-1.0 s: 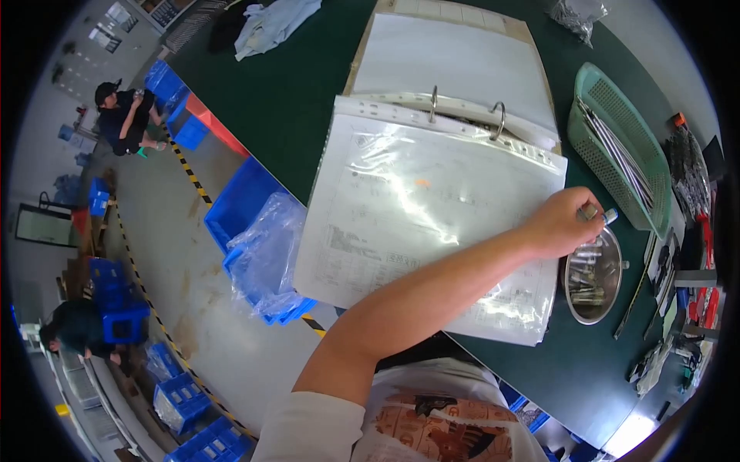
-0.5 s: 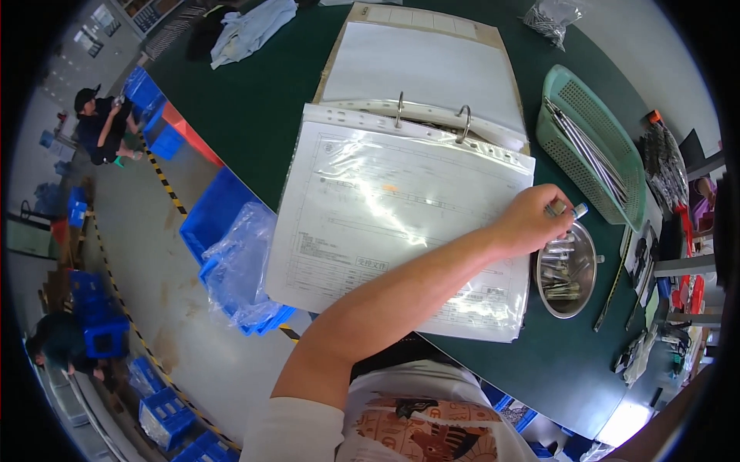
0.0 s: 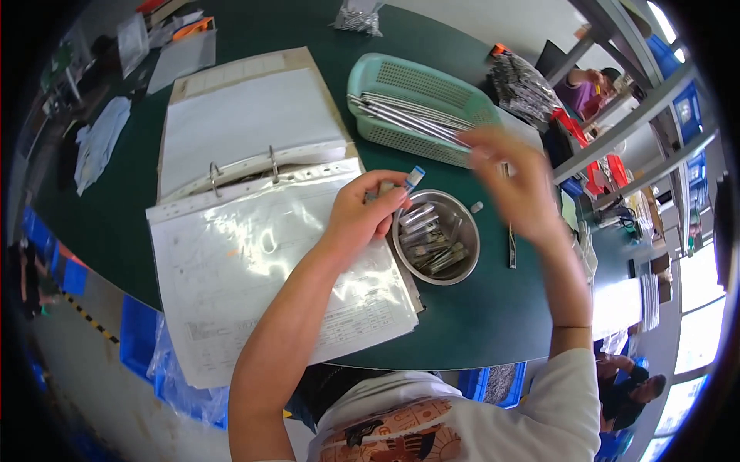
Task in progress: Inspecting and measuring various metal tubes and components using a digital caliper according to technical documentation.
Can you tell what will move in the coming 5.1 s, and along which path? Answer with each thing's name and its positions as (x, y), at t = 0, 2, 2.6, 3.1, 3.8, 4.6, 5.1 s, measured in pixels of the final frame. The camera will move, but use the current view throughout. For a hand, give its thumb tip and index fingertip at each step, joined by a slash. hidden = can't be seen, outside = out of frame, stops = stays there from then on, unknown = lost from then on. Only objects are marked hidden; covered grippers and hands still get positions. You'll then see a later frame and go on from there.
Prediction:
bunch of small clear plastic tubes: (386, 191) (371, 198) (371, 211) (361, 213) (382, 210) (398, 178) (374, 206)
clear plastic tube with blue label: (412, 181) (523, 197) stops
small clear plastic tube: hidden hidden (419, 215) (457, 182) hidden hidden hidden
left hand: (401, 194)/(403, 183) (394, 199)/(392, 190) (393, 197)/(393, 198) (374, 185)/(383, 175) (389, 170)/(396, 174) (414, 170)/(417, 173) (376, 169)/(378, 166)

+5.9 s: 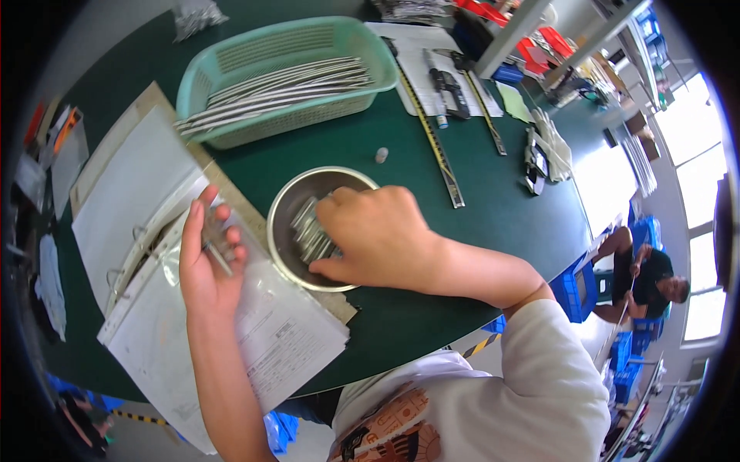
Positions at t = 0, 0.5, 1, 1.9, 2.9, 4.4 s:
bunch of small clear plastic tubes: (216, 243) (204, 246) (218, 244) (236, 251) (282, 218) (330, 238)
clear plastic tube with numbered cap: hidden hidden hidden (308, 220) (345, 182) (386, 203)
left hand: (191, 204)/(210, 188) (180, 214)/(195, 193) (194, 205)/(208, 192) (228, 207)/(238, 191) (306, 214)/(302, 196) (371, 245)/(353, 222)
right hand: (324, 258)/(342, 224) (425, 128)/(438, 122) (406, 153)/(407, 148) (338, 209)/(319, 198) (376, 180)/(364, 145) (433, 176)/(418, 145)

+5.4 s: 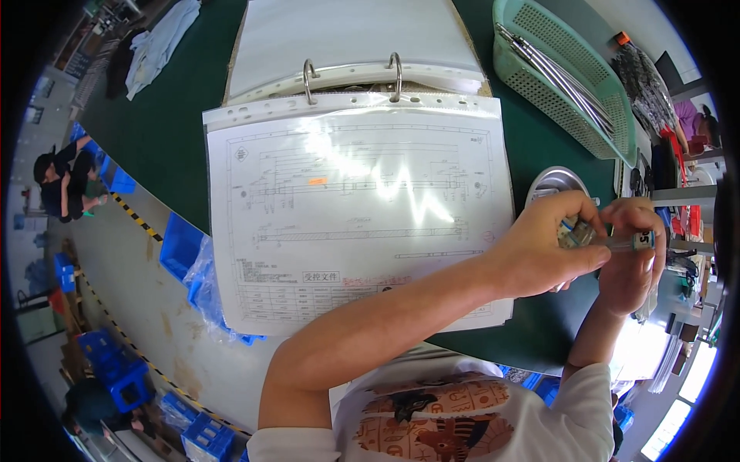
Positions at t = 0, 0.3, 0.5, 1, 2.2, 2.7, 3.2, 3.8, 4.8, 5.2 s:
bunch of small clear plastic tubes: (573, 233) (568, 231) (551, 201) (485, 188) (487, 189) (486, 185) (475, 183) (488, 187) (497, 192) (494, 191)
clear plastic tube with numbered cap: (626, 243) (620, 247) (630, 226) (630, 219) hidden hidden hidden hidden hidden hidden
small clear plastic tube: hidden hidden hidden hidden hidden hidden (603, 184) (621, 220) (626, 235) (626, 235)
empty translucent plastic tube: hidden hidden hidden hidden hidden hidden hidden hidden (561, 191) (541, 166)
left hand: (607, 260)/(600, 238) (603, 258)/(597, 232) (588, 217)/(581, 191) (509, 145)/(507, 134) (513, 146)/(511, 138) (511, 144)/(509, 135) (501, 142)/(499, 133) (512, 144)/(512, 137) (534, 167)/(527, 154) (529, 160)/(521, 150)
right hand: (654, 256)/(628, 205) (648, 281)/(627, 231) (641, 244)/(650, 220) (625, 239)/(632, 227) (552, 214)/(550, 207) (540, 214)/(547, 211) (613, 217)/(616, 215) (620, 233)/(624, 230) (564, 200)/(571, 175) (567, 201)/(574, 202)

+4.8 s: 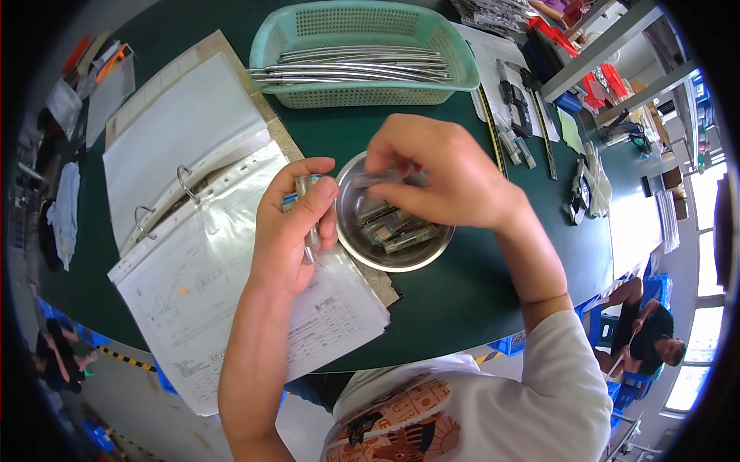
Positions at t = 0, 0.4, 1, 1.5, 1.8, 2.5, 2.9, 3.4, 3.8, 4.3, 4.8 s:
bunch of small clear plastic tubes: (308, 225) (304, 226) (303, 228) (293, 230) (316, 238) (298, 229) (289, 233) (286, 237) (283, 241) (252, 222) (258, 223)
short digital caliper: (541, 115) (541, 115) (541, 115) (541, 115) (541, 115) (541, 115) (541, 115) (541, 115) (541, 115) (541, 115) (531, 102)
empty translucent plastic tube: (376, 179) (342, 170) (335, 167) (317, 175) (365, 216) (361, 209) (361, 206) hidden hidden hidden hidden
thin metal gauge pin: hidden hidden hidden hidden (387, 190) (369, 188) (365, 191) (361, 191) (313, 188) (237, 173) (252, 172)
left hand: (325, 182)/(327, 167) (317, 178)/(319, 168) (313, 176)/(315, 158) (301, 182)/(304, 164) (340, 213)/(349, 193) (336, 206)/(342, 196) (338, 209)/(341, 196) unknown
right hand: (387, 184)/(376, 157) (410, 175)/(422, 169) (402, 180)/(411, 179) (412, 195)/(411, 189) (414, 185)/(411, 174) (409, 190)/(408, 181) (409, 190)/(406, 181) (409, 186)/(402, 177) (378, 177)/(369, 153) (580, 120)/(573, 128) (525, 105)/(532, 111)

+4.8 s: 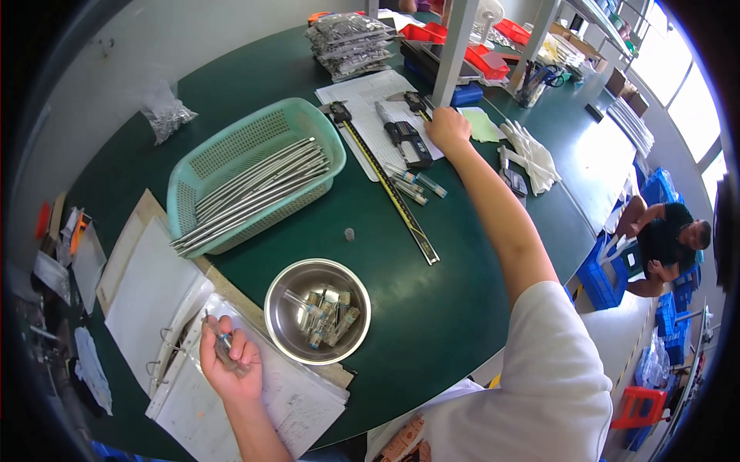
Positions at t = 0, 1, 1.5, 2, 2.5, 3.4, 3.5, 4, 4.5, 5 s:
bunch of small clear plastic tubes: (229, 352) (235, 342) (236, 346) (246, 353) (250, 365) (242, 364) (237, 361) (240, 354) (252, 354) (251, 351)
short digital caliper: (429, 119) (310, 152) (311, 186) (293, 212) (281, 260) (290, 189) (337, 109) (437, 113) (430, 117) (438, 143)
thin metal gauge pin: (208, 318) (223, 301) (222, 307) (234, 311) (246, 327) hidden hidden hidden (252, 311) (238, 315)
left hand: (203, 328)/(209, 317) (215, 317)/(220, 309) (215, 318)/(219, 309) (221, 322)/(230, 318) (229, 331)/(241, 331) (220, 335)/(233, 333) (215, 333)/(227, 332) (219, 327)/(230, 324) (231, 320)/(242, 315) (226, 319)/(240, 309)
right hand: (427, 124)/(438, 123) (266, 192)/(330, 162) (294, 231)/(323, 177) (301, 245)/(303, 202) (291, 287)/(286, 248) (298, 217)/(313, 184) (336, 133)/(365, 124) (436, 121)/(441, 115) (428, 113)/(431, 106) (247, 318)/(232, 311)

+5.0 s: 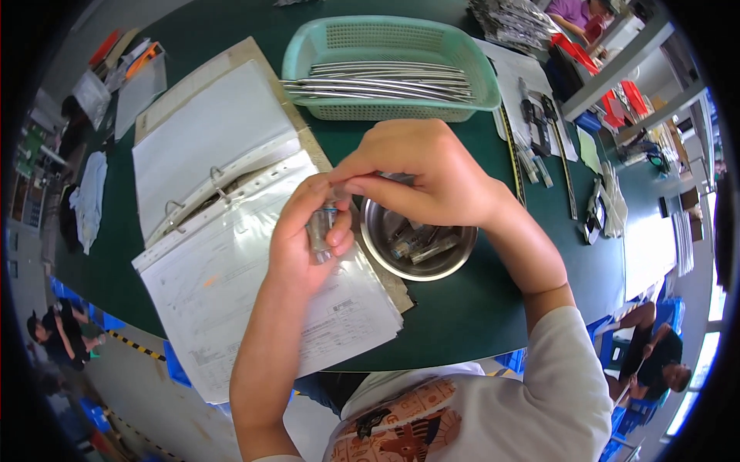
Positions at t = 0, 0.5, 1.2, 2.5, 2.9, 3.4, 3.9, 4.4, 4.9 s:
bunch of small clear plastic tubes: (321, 232) (312, 233) (301, 233) (341, 234) (344, 244) (346, 235) (377, 201) (376, 203) (387, 195)
thin metal gauge pin: (340, 184) hidden hidden (472, 148) (379, 137) (365, 126) hidden hidden hidden
clear plastic tube with pins inside: hidden hidden hidden (443, 181) (377, 188) (373, 169) (404, 167) (406, 156) (385, 174)
left hand: (313, 184)/(335, 181) (301, 187)/(330, 182) (289, 187)/(312, 182) (362, 210)/(373, 192) (364, 202)/(378, 199) (365, 192)/(382, 196) (402, 187)/(411, 193) (402, 186)/(405, 185) (399, 200)/(404, 178)
right hand: (361, 189)/(346, 173) (353, 193)/(332, 183) (362, 158)/(345, 156) (467, 181)/(468, 159) (386, 178)/(386, 161) (379, 151)/(379, 146) (407, 140)/(414, 144) (414, 123)/(415, 129) (387, 162)/(396, 161)

